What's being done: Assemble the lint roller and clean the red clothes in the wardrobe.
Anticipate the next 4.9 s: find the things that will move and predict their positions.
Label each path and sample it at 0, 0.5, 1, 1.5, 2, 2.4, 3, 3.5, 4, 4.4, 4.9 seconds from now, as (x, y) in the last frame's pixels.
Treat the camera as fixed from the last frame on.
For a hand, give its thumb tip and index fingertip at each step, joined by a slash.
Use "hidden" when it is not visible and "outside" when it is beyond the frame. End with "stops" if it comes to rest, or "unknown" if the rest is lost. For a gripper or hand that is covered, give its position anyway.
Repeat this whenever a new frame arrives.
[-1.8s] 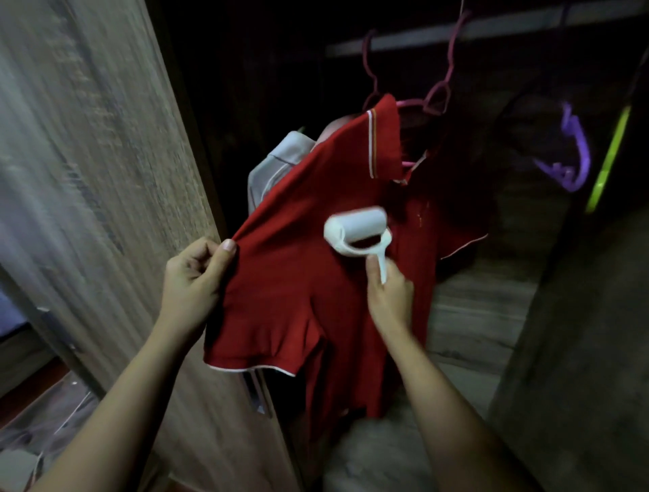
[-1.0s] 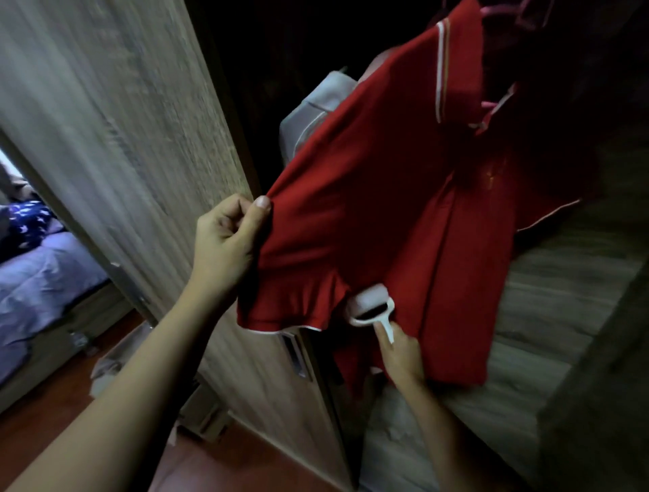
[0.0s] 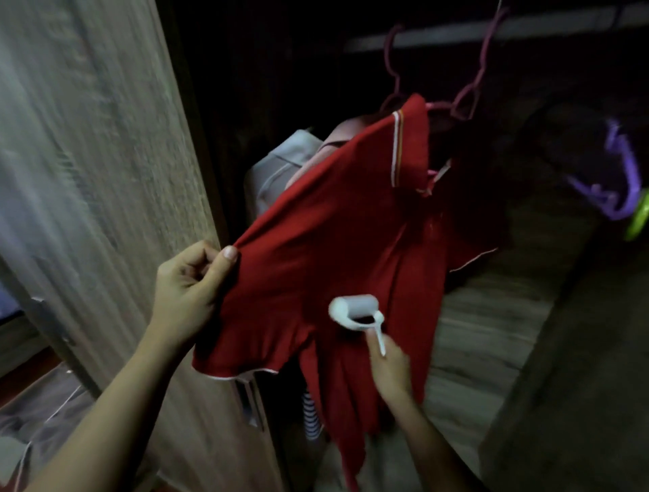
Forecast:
white lint roller: (357, 312) (380, 298) (428, 245) (446, 236) (392, 348) (412, 287) (409, 213) (349, 362) (358, 260) (342, 322) (347, 369)
red polo shirt with white trim: (350, 269) (345, 273) (343, 274) (349, 272) (344, 262) (347, 264) (354, 269) (352, 259) (352, 276) (362, 261) (358, 250)
right hand: (369, 328)/(367, 349) (400, 307)/(389, 336) (440, 256)/(429, 285) (457, 250)/(447, 277) (399, 351)/(389, 367) (417, 296)/(415, 313) (431, 235)/(426, 245) (355, 367)/(364, 382) (381, 275)/(387, 293) (349, 339)/(356, 351) (351, 372)/(357, 385)

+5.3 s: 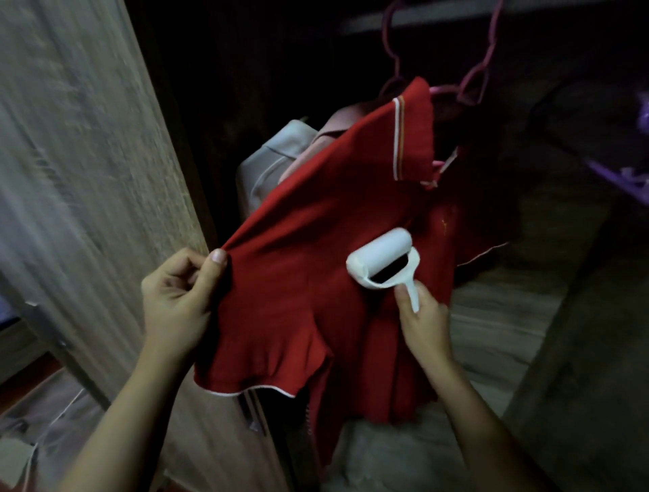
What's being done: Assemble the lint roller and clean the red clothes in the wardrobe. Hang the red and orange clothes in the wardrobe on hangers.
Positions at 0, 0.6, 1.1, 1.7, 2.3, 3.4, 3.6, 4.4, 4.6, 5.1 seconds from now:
white lint roller: (383, 261) (410, 259) (382, 335) (395, 321) (396, 250) (531, 425) outside hidden hidden hidden
red polo shirt with white trim: (350, 269) (351, 260) (354, 253) (354, 253) (363, 250) (469, 334) (480, 367) hidden hidden hidden
left hand: (218, 252)/(224, 280) (216, 251)/(217, 280) (216, 249)/(216, 279) (212, 248)/(222, 278) (212, 247)/(215, 277) (422, 431)/(404, 393) outside/(462, 490) unknown
right hand: (396, 290)/(394, 303) (428, 279)/(421, 292) (394, 341)/(394, 363) (399, 323)/(398, 351) (415, 271)/(408, 289) (559, 477)/(552, 491) outside unknown

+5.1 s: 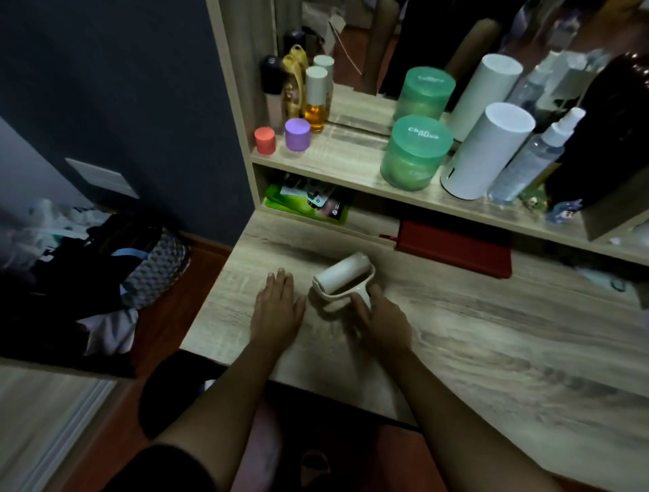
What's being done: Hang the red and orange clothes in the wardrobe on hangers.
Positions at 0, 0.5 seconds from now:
left hand: (302, 295)/(286, 273) (274, 268)/(255, 242)
right hand: (353, 292)/(363, 297) (329, 275)/(350, 265)

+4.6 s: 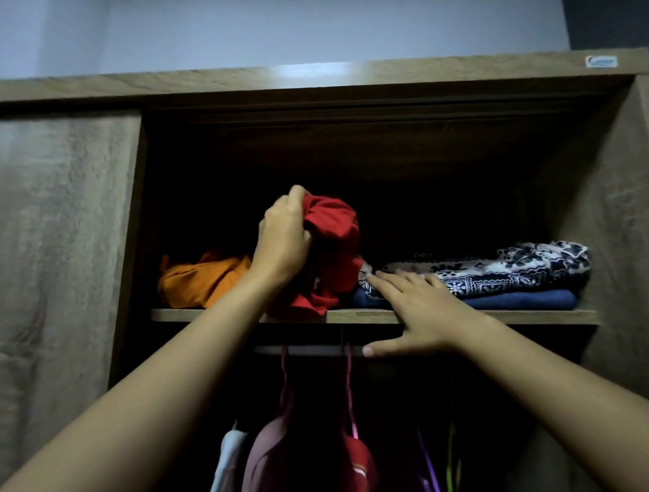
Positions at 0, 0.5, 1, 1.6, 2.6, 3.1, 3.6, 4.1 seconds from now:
red polo shirt with yellow and navy collar trim: (322, 254) (330, 279) (332, 300) (299, 251) outside outside outside outside
left hand: (304, 217)/(307, 199) (353, 294)/(334, 245) (339, 297)/(335, 254) (307, 216)/(314, 184) outside outside outside outside
right hand: (368, 353)/(367, 266) (369, 361)/(378, 252) (380, 364)/(385, 265) (386, 373)/(389, 274) outside/(352, 457) outside outside outside

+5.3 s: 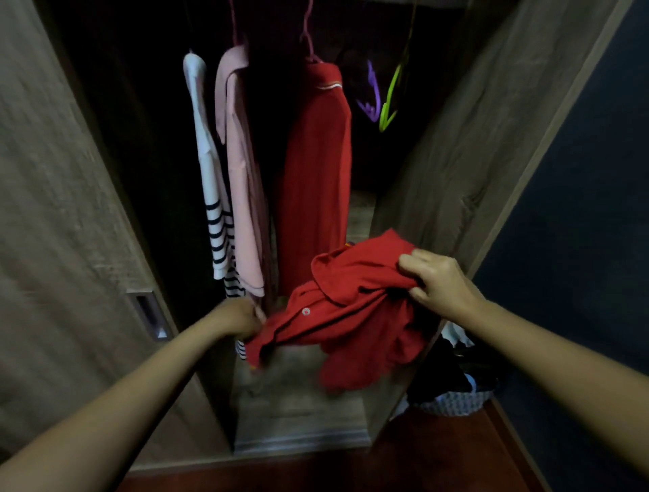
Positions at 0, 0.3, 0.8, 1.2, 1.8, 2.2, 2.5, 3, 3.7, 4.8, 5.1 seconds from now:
red polo shirt with yellow and navy collar trim: (350, 309) (340, 327) (309, 368) (292, 341) (341, 307) (442, 270) (443, 253) (442, 244) (422, 263) (381, 282) (407, 285)
purple plastic hanger: (371, 94) (371, 94) (371, 94) (371, 94) (371, 94) (371, 94) (371, 94) (361, 65) (337, 124) (353, 176) (354, 147)
left hand: (266, 320)/(261, 324) (300, 243)/(294, 256) (343, 262)/(339, 263) (226, 224)/(223, 219) (276, 221)/(262, 215) (370, 120)/(363, 88) (359, 114)/(345, 112) (375, 79)/(371, 77) (303, 189)/(303, 215) (295, 190)/(280, 215) (352, 257)/(345, 240)
right hand: (410, 288)/(406, 279) (387, 373)/(392, 356) (334, 329)/(337, 313) (393, 281)/(383, 261) (466, 216)/(431, 195) (486, 129)/(470, 120) (489, 119)/(474, 113) (494, 127)/(484, 137) (470, 140)/(444, 122) (360, 135)/(381, 141) (365, 102)/(393, 117)

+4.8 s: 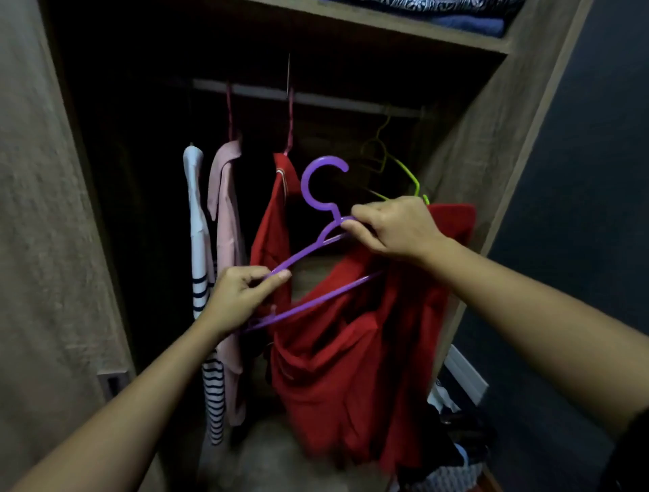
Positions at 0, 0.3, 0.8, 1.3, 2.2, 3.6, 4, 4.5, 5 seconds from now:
red polo shirt with white trim: (272, 249) (272, 249) (272, 249) (272, 249) (272, 249) (276, 241) (269, 242) (266, 155) (266, 155)
red polo shirt with yellow and navy collar trim: (370, 355) (395, 357) (359, 376) (334, 379) (299, 352) (340, 248) (324, 250) (306, 160) (306, 160)
purple plastic hanger: (340, 254) (340, 229) (371, 279) (370, 266) (333, 239) (338, 122) (334, 125) hidden hidden
left hand: (288, 268)/(272, 290) (342, 331)/(335, 313) (252, 340)/(265, 322) (286, 274)/(276, 244) (256, 245)/(239, 260) (279, 185)/(273, 155) (278, 182)/(272, 154) outside outside
right hand: (345, 221)/(363, 225) (350, 196)/(372, 206) (381, 252)/(402, 261) (383, 247)/(398, 262) (387, 230)/(374, 229) (324, 148)/(320, 141) (322, 147)/(327, 150) (272, 29)/outside (266, 34)/outside

